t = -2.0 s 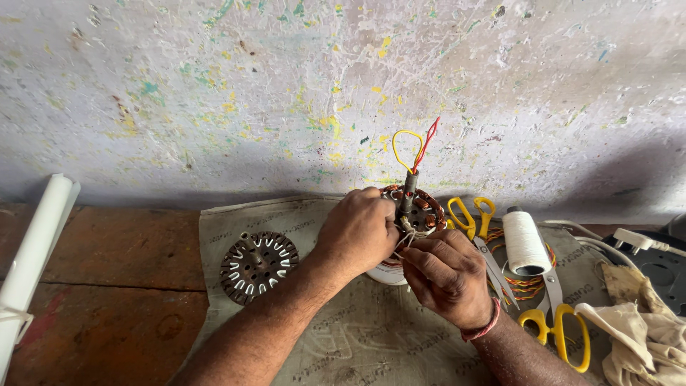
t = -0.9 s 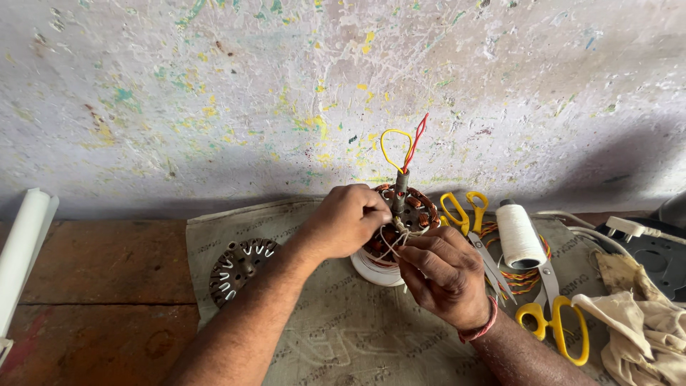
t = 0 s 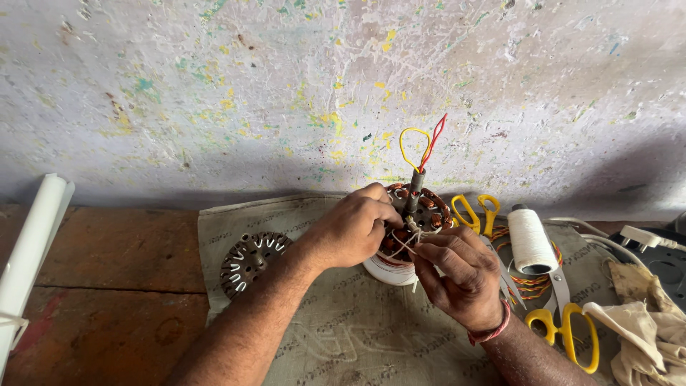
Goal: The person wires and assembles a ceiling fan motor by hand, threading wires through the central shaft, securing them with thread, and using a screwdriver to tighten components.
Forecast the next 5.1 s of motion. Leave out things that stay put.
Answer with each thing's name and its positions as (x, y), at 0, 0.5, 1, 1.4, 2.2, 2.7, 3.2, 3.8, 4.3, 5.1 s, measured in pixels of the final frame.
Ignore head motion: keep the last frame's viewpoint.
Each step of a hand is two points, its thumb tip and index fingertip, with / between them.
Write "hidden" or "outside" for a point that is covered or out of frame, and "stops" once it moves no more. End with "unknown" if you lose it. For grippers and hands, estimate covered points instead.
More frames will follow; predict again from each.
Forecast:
yellow-handled screwdriver: hidden hidden hidden hidden hidden hidden (473, 256) (630, 216) (502, 184) (503, 196)
piece of white tying thread: (409, 241) (408, 240) (409, 241) (403, 238) (406, 228) (405, 228) (405, 221) stops
left hand: (375, 224)/(396, 226) (377, 225)/(397, 226) (377, 229)/(397, 229) (404, 259)/(414, 233) (409, 223)/(407, 219) (405, 220)/(399, 219) (401, 215)/(400, 214) (403, 216)/(401, 215) stops
right hand: (415, 252)/(418, 247) (416, 252)/(419, 247) (416, 251)/(421, 246) (418, 244)/(420, 237) (441, 224)/(443, 209) (452, 221)/(454, 210) (489, 287)/(507, 277) (575, 267)/(586, 230) (458, 210)/(454, 207) (461, 215)/(460, 207)

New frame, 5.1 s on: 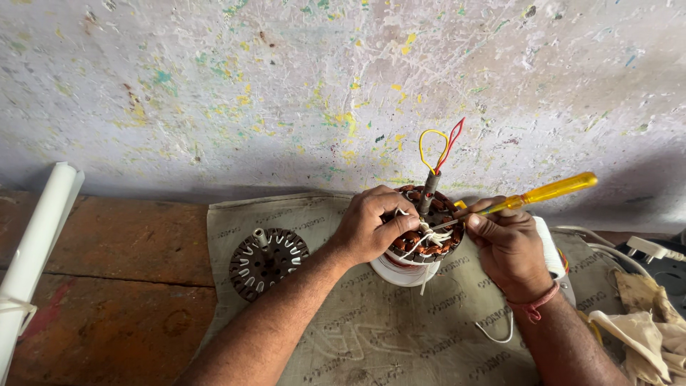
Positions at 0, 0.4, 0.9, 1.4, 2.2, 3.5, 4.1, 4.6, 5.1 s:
yellow-handled screwdriver: (517, 200) (526, 208) (522, 202) (516, 206) (522, 206) (528, 209) (522, 209) stops

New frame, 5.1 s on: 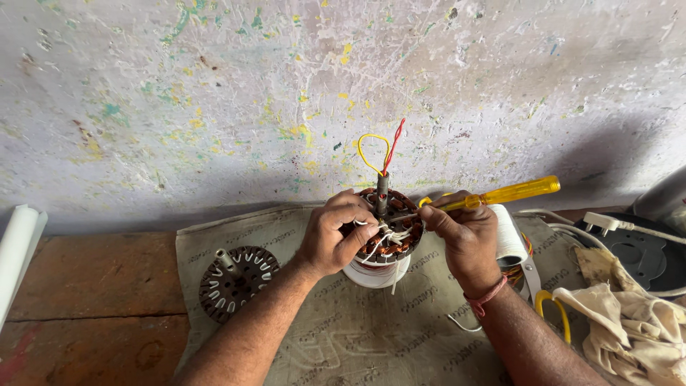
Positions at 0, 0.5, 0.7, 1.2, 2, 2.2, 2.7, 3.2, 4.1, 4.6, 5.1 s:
yellow-handled screwdriver: (473, 202) (469, 202) (468, 208) (485, 203) (446, 220) stops
piece of white tying thread: (377, 227) (380, 229) (381, 231) (381, 230) (379, 226) (383, 228) (385, 230) (396, 223) (399, 229) (395, 230) (393, 231)
left hand: (375, 226)/(371, 224) (377, 230)/(375, 225) (380, 231)/(377, 227) (377, 230)/(374, 226) (375, 225)/(374, 222) (379, 229)/(378, 225) (383, 231)/(380, 228) (384, 236)/(379, 232) (365, 227)/(385, 224) (381, 229)/(388, 227) (379, 233)/(388, 229)
right hand: (427, 211)/(430, 211) (423, 211)/(425, 210) (420, 217)/(425, 214) (437, 209)/(441, 207) (458, 243)/(469, 234) (413, 216)/(408, 205) (393, 224)/(391, 216) (431, 197)/(426, 201) (442, 240)/(437, 232) (417, 195)/(415, 214) (412, 195)/(417, 215)

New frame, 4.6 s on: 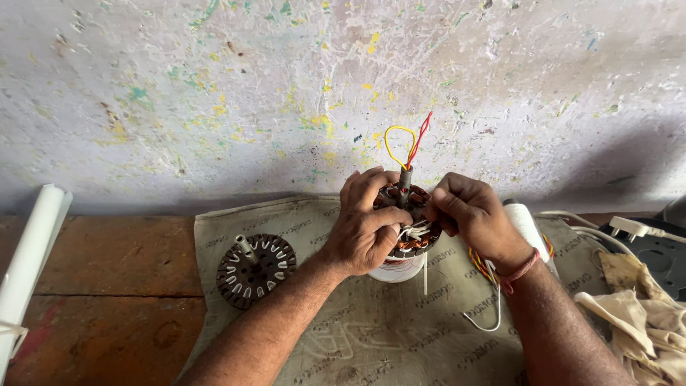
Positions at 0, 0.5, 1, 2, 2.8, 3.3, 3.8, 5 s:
piece of white tying thread: (414, 226) (411, 227) (404, 227) (399, 220) (404, 218) (407, 217) (402, 216) (405, 224)
left hand: (399, 225)/(407, 222) (396, 228)/(406, 225) (384, 193)/(366, 215) (391, 219)/(389, 222) (406, 232)/(416, 228) (405, 230)/(407, 227) (402, 220)/(398, 229) (381, 218)/(370, 222)
right hand: (437, 191)/(435, 210) (432, 191)/(436, 211) (420, 230)/(425, 236) (383, 261)/(373, 246) (412, 239)/(414, 237) (409, 222)/(416, 219) (411, 223)/(413, 214) (427, 224)/(431, 225)

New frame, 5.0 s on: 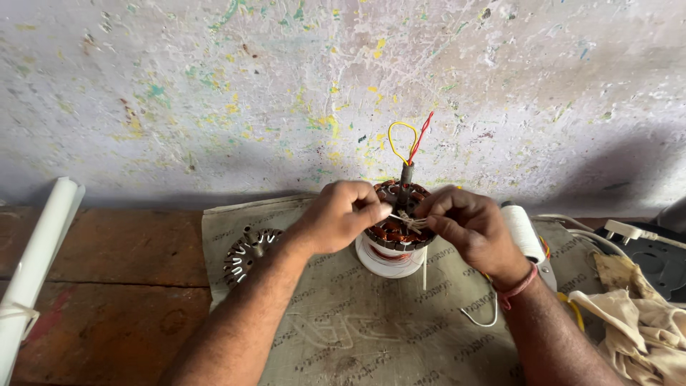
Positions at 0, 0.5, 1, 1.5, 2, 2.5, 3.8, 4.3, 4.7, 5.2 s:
left hand: (384, 214)/(374, 219) (396, 197)/(396, 210) (413, 211)/(400, 215) (417, 215)/(402, 218) (414, 211)/(397, 215) (409, 216)/(407, 211) (404, 219)/(398, 220) (404, 218)/(403, 219) (394, 220)/(389, 225) (407, 218)/(405, 200)
right hand: (428, 220)/(432, 221) (423, 213)/(423, 221) (419, 214)/(424, 219) (418, 213)/(424, 217) (422, 216)/(426, 220) (426, 234)/(426, 230) (416, 218)/(419, 207) (431, 228)/(426, 213) (430, 221)/(428, 211) (426, 212)/(427, 207)

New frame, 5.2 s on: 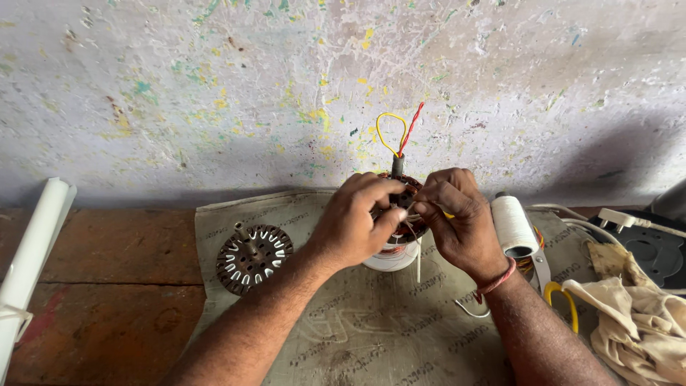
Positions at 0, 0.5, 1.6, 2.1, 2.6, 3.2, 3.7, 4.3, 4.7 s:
large yellow-handled scissors: (543, 279) (543, 279) (543, 279) (543, 279) (543, 279) (543, 287) (629, 348) (484, 261) (471, 252)
piece of white tying thread: (411, 211) (408, 214) (409, 217) (410, 219) (419, 217) (399, 210) (407, 212) (391, 215) (399, 206)
left hand: (400, 213)/(398, 194) (403, 209)/(400, 206) (388, 211)/(383, 213) (388, 211)/(384, 215) (410, 224)/(410, 218) (389, 207)/(393, 201) (400, 205)/(401, 199) (384, 205)/(388, 203) (393, 210)/(396, 208)
right hand: (419, 206)/(420, 201) (410, 265)/(432, 250) (442, 201)/(433, 221) (435, 211)/(431, 233) (436, 217)/(430, 216) (527, 301)/(551, 283) outside/(641, 350) (509, 322)/(497, 251) (497, 314)/(485, 247)

